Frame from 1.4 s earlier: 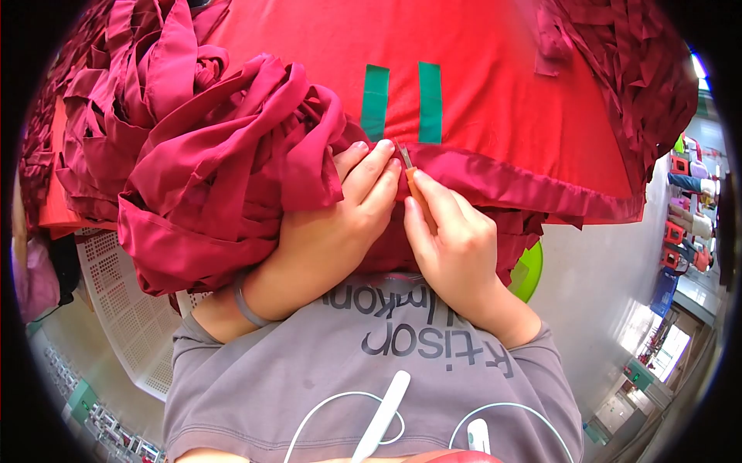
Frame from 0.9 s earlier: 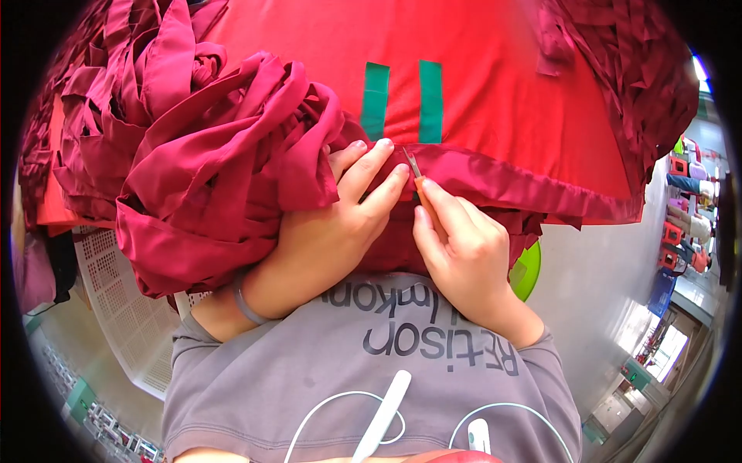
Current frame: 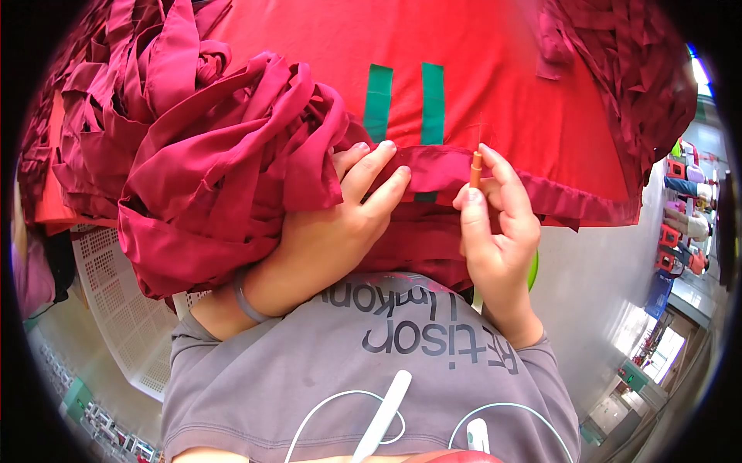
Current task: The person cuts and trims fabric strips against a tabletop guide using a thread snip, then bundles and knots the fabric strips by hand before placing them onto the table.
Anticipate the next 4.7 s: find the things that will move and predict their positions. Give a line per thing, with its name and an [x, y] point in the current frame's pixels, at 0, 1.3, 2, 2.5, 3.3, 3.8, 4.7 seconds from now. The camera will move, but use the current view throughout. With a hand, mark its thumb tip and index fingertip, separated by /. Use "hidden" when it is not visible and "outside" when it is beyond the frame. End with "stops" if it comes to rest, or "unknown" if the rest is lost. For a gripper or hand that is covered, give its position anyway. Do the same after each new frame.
orange-handled thread snip: [475, 174] [483, 101] [488, 108] [491, 114] stops
bundle of crimson fabric strips: [226, 168] [277, 151] [243, 161] [208, 216] [311, 124] [261, 166] [165, 344]
left hand: [380, 204]/[401, 175] [152, 248]/[172, 220] [153, 219]/[159, 202] [93, 283]/[90, 274] [168, 213]/[175, 212] [143, 334]/[140, 328] [288, 398]/[280, 378]
right hand: [473, 191]/[478, 151] [471, 122]/[476, 79] [393, 83]/[388, 44] [377, 84]/[368, 36] [360, 123]/[357, 71] [336, 77]/[319, 32] [159, 388]/[142, 337]

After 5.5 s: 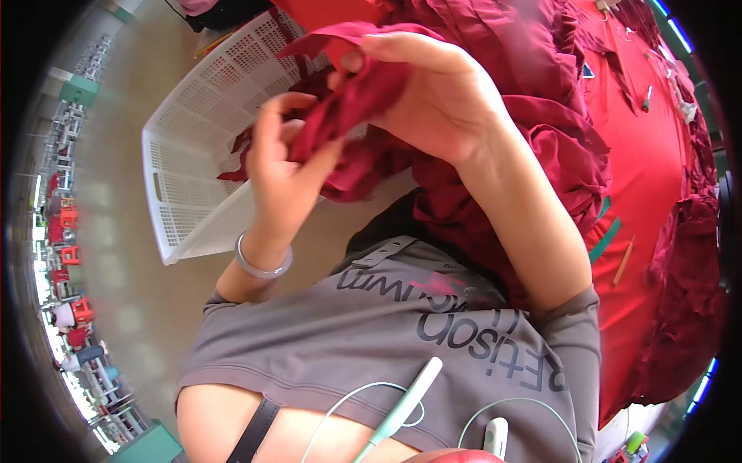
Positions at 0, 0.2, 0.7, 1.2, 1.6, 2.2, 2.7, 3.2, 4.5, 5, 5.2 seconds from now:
bundle of crimson fabric strips: [533, 145] [528, 143] [522, 156] [535, 154] [520, 152] [531, 166] [532, 164] [540, 166] [531, 155] [538, 160] [541, 157]
left hand: [340, 138]/[309, 98] [288, 135]/[256, 102] [349, 152]/[351, 108] [370, 218]/[412, 217] [339, 93]/[358, 102] [377, 92]/[382, 108] [398, 124]/[404, 125] [410, 118]/[413, 118] [332, 233]/[370, 190] [240, 192]/[245, 186] [218, 201]/[221, 194]
right hand: [379, 40]/[366, 40] [296, 65]/[305, 64] [213, 124]/[212, 105] [391, 8]/[391, 5] [380, 192]/[367, 138] [344, 209]/[371, 166] [386, 176]/[396, 149] [396, 180]/[409, 157] [430, 202]/[446, 189] [448, 183]/[457, 133] [466, 167]/[468, 141]

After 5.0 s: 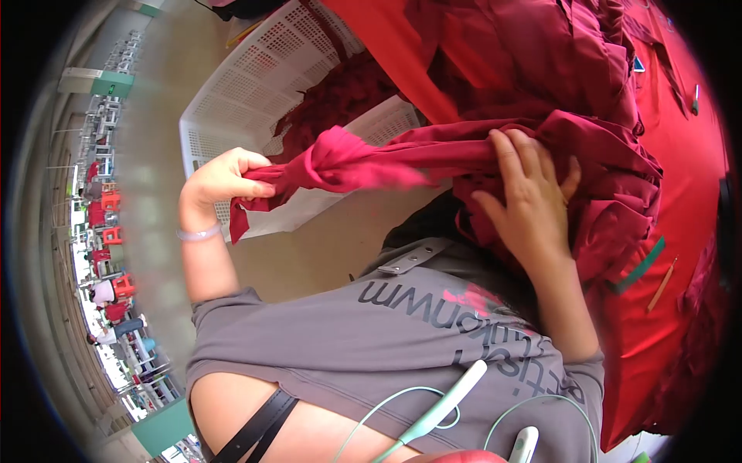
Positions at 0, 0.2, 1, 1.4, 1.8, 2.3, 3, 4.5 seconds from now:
bundle of crimson fabric strips: [586, 174] [589, 169] [590, 161] [585, 160] [560, 165] [549, 149] [254, 33] hidden
left hand: [269, 195]/[275, 187] [249, 202]/[253, 194] [204, 135]/[201, 115] [220, 138]/[211, 119] [271, 174]/[276, 157] [515, 225]/[539, 141] [145, 61]/[170, 22] [424, 1]/outside
right hand: [486, 190]/[498, 136] [507, 173]/[509, 145] [522, 165]/[520, 146] [520, 166]/[518, 147] [560, 247]/[574, 202] [553, 197]/[587, 159] [624, 228]/[630, 208] [642, 402]/[654, 409]

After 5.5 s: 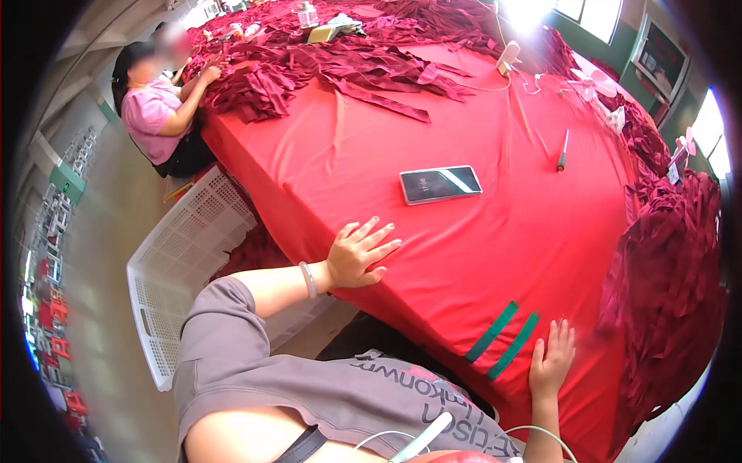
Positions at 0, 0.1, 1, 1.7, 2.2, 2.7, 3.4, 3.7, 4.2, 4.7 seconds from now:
bundle of crimson fabric strips: hidden hidden hidden hidden [692, 309] [705, 305] [696, 298] [693, 310] [667, 328] [652, 420]
left hand: [386, 268]/[397, 241] [384, 268]/[397, 241] [380, 274]/[397, 243] [380, 278]/[381, 245] [397, 365]/[390, 352] [520, 310]/[514, 291] [412, 374]/[412, 368] [418, 374]/[419, 368] [390, 382]/[392, 378] [434, 271]/[439, 268]
right hand: [540, 343]/[554, 324] [539, 345]/[553, 325] [532, 351]/[543, 324] [617, 275]/[623, 263] [709, 296]/[710, 300] [674, 339]/[673, 331] unknown

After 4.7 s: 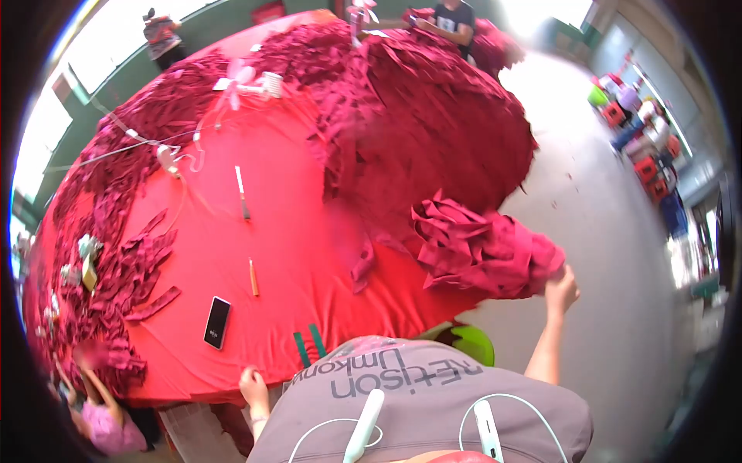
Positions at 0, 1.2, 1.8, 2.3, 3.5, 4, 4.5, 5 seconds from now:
bundle of crimson fabric strips: [493, 252] [523, 332] [510, 312] [520, 332] [495, 325] [485, 335] [495, 338] [488, 331]
left hand: [255, 373]/[255, 368] [532, 328]/[543, 305] [515, 309]/[532, 294] [538, 345]/[545, 342] [482, 303]/[518, 309] [478, 319]/[513, 326] [490, 335]/[512, 327] [483, 354]/[494, 337]
right hand: [554, 275]/[559, 267] [556, 342]/[567, 306] [513, 342]/[528, 303] [554, 345]/[556, 335] [539, 341]/[539, 323] [544, 278]/[538, 271] [521, 372]/[529, 364] [516, 367]/[527, 363]

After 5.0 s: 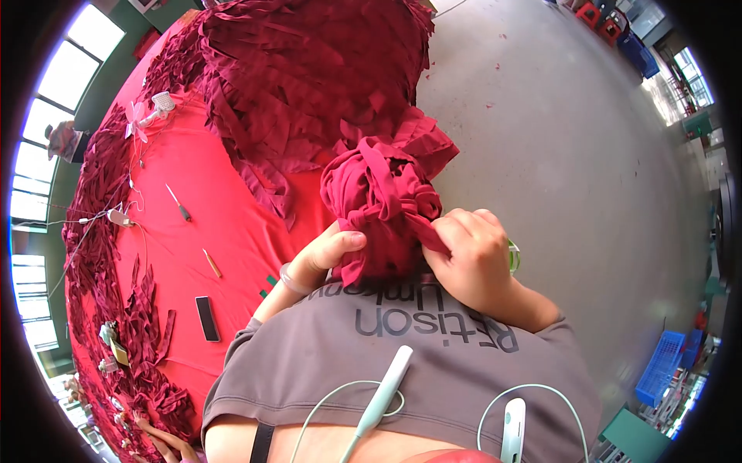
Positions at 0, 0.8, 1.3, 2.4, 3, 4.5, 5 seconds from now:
bundle of crimson fabric strips: [383, 208] [386, 203] [397, 211] [366, 198] [343, 198] [465, 187] [469, 196]
left hand: [354, 238]/[393, 213] [328, 196]/[392, 190] [368, 224]/[427, 215] [242, 207]/[301, 223] [231, 189]/[275, 202] [458, 131]/[484, 114] [440, 133]/[485, 141]
right hand: [428, 241]/[437, 231] [430, 179]/[413, 172] [432, 181]/[410, 167] [497, 216]/[480, 207] [429, 223]/[419, 232] [513, 243]/[436, 217] [538, 273]/[481, 258]

